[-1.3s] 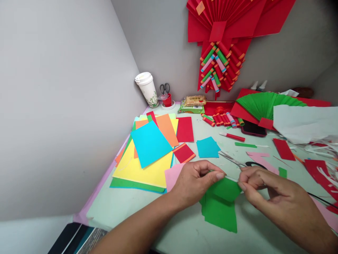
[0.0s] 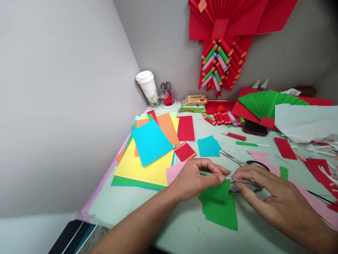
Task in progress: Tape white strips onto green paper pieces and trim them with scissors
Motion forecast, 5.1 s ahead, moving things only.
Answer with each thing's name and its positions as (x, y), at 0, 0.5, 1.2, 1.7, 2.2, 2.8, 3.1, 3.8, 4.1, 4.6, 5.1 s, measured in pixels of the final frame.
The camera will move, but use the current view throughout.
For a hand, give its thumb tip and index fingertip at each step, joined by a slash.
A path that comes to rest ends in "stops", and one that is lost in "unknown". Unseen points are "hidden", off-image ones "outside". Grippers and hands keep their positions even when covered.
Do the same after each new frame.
large black-handled scissors: (246, 164) (246, 164) (246, 164) (246, 167) (251, 157) (233, 182) (229, 184) (227, 183) (228, 181) (229, 183) (226, 181)
white tape roll: (246, 186) (245, 183) (235, 177) (225, 158) (221, 154) (211, 146) (211, 147) (216, 150) (220, 150) (222, 152) (214, 148)
green paper piece: (215, 191) (214, 192) (210, 190) (205, 174) (204, 170) (201, 166) stops
left hand: (230, 179)/(222, 181) (228, 179)/(218, 179) (220, 174)/(212, 175) (209, 159)/(203, 162) (205, 155)/(202, 158) (201, 150)/(197, 154) (202, 151)/(198, 156) (205, 152)/(203, 154) stops
right hand: (238, 183)/(235, 182) (239, 183)/(229, 176) (251, 173)/(242, 161) (257, 174)/(245, 165) (254, 166)/(251, 154) (238, 186)/(223, 178) (236, 188)/(219, 182) (229, 186)/(216, 179) (234, 189)/(219, 179) (238, 190)/(219, 179) (225, 187)/(216, 175)

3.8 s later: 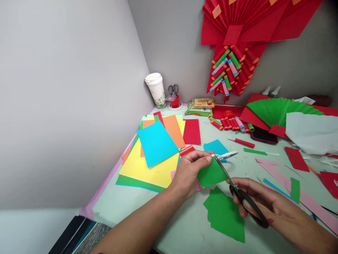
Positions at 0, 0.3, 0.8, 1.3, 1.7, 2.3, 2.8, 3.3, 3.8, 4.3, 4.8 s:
large black-handled scissors: (237, 191) (237, 189) (239, 191) (234, 189) (234, 189) (235, 189) (236, 189) (259, 165) (249, 169) stops
white tape roll: (226, 156) (230, 157) (233, 158) (224, 154) (225, 155) (227, 158) (227, 157) (224, 155) (232, 166) (246, 175) (251, 168)
green paper piece: (212, 173) (209, 173) (210, 174) (209, 173) (211, 173) (213, 175) (213, 175) (210, 172) (216, 178) (209, 174) (200, 178)
left hand: (214, 157)/(212, 160) (212, 156)/(210, 157) (214, 158)/(211, 159) (213, 156)/(211, 159) (215, 156)/(212, 160) (218, 160)/(214, 163) (218, 160)/(215, 163) (212, 156)/(210, 160) (221, 162)/(217, 164) (218, 163)/(215, 167) (216, 173)/(211, 169)
right hand: (239, 195)/(224, 186) (244, 198)/(227, 186) (248, 199)/(226, 186) (234, 195)/(223, 182) (234, 193)/(221, 179) (235, 195)/(222, 179) (236, 193)/(222, 177) (257, 174)/(254, 160) (257, 175)/(249, 166) (258, 171)/(249, 168) (266, 165)/(258, 157)

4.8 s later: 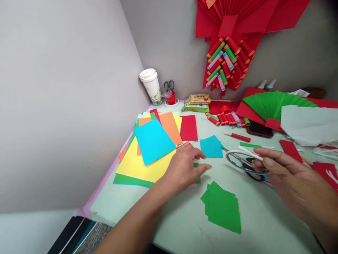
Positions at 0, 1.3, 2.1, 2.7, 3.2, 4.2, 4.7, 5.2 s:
white tape roll: (247, 162) (248, 167) (239, 173) (237, 181) (241, 189) (242, 182) stops
green paper piece: (196, 174) (182, 168) stops
green paper piece: (223, 208) (229, 207) (234, 196) (222, 193) (222, 195) (219, 173) (219, 173) (222, 171)
left hand: (212, 168)/(207, 164) (219, 191)/(226, 188) (233, 175)/(224, 168) (231, 172)/(220, 173) (232, 173)/(223, 174) (220, 162)/(222, 159) (221, 162)/(224, 160) (223, 164)/(226, 162)
right hand: (261, 158)/(254, 151) (265, 159)/(254, 155) (245, 173)/(237, 165) (238, 180)/(229, 175) (238, 186)/(233, 189) (237, 181)/(230, 179) stops

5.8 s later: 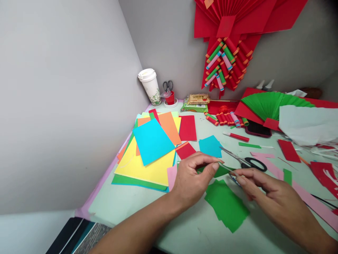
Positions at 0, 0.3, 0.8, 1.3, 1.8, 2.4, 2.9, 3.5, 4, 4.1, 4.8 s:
white tape roll: (238, 181) (238, 180) (240, 181) (240, 182) (241, 183) hidden hidden (243, 186) (246, 184) (244, 182) (232, 165)
green paper piece: (219, 170) (218, 170) (219, 172) (220, 173) (221, 173) (223, 177) (222, 177) (223, 186) (221, 195) (221, 195) (210, 178)
left hand: (220, 163)/(224, 164) (218, 161)/(220, 161) (217, 160)/(217, 160) (217, 160)/(218, 161) (218, 161)/(218, 162) (227, 165)/(221, 166) (221, 162)/(219, 170) (230, 176)/(225, 172) (237, 185)/(227, 186) (236, 184)/(226, 186) (219, 162)/(209, 167)
right hand: (237, 179)/(229, 175) (238, 178)/(236, 174) (239, 178)/(232, 170) (240, 178)/(233, 172) (241, 179)/(237, 177) (241, 180)/(238, 180) (241, 181)/(239, 182) (241, 183)/(236, 184) (241, 185)/(231, 173) (241, 186)/(231, 172) (251, 169)/(244, 158)

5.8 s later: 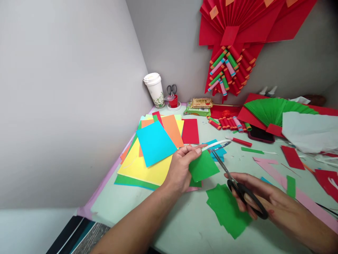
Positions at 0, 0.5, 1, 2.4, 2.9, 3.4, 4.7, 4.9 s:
large black-handled scissors: (236, 185) (233, 184) (234, 183) (237, 175) (249, 166) stops
white tape roll: (218, 145) (227, 152) (229, 153) (225, 152) (225, 155) (235, 174) (242, 162) (242, 162)
green paper piece: (203, 167) (210, 173) (213, 175) (213, 173) (211, 174) (215, 183) (188, 174) (188, 174)
left hand: (204, 150)/(200, 154) (212, 155)/(206, 161) (214, 157)/(209, 163) (213, 156)/(208, 163) (213, 157)/(208, 163) (223, 167)/(215, 172) (227, 208)/(229, 189) (228, 208)/(229, 190)
right hand: (240, 190)/(223, 178) (242, 189)/(222, 176) (243, 189)/(221, 176) (243, 185)/(239, 168) (251, 170)/(250, 163) (247, 176)/(237, 172) (252, 173)/(247, 169) (251, 173)/(246, 168)

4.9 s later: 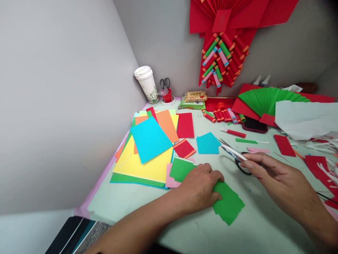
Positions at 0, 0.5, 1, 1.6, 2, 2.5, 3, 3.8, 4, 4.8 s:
white tape roll: (235, 154) (235, 154) (235, 154) (236, 155) (232, 158) (229, 161) (227, 162) (234, 180) stops
green paper piece: (227, 202) (227, 202) (226, 204) (233, 191) (221, 186) (215, 179) (216, 180) (212, 188) (214, 181) (212, 168)
left hand: (222, 199)/(224, 181) (222, 201)/(224, 184) (221, 206)/(220, 188) (225, 188)/(224, 192) (224, 179)/(226, 172) (217, 170)/(215, 159) (220, 170)/(213, 167) (219, 171)/(211, 170) (220, 168)/(210, 165) (214, 156)/(217, 155)
right hand: (244, 163)/(239, 159) (243, 164)/(239, 160) (243, 162)/(239, 159) (246, 163)/(241, 159) (239, 170)/(234, 167) (233, 176)/(228, 174) (232, 178)/(226, 175) (234, 184)/(222, 178) (231, 181)/(231, 188) (232, 178)/(230, 182)

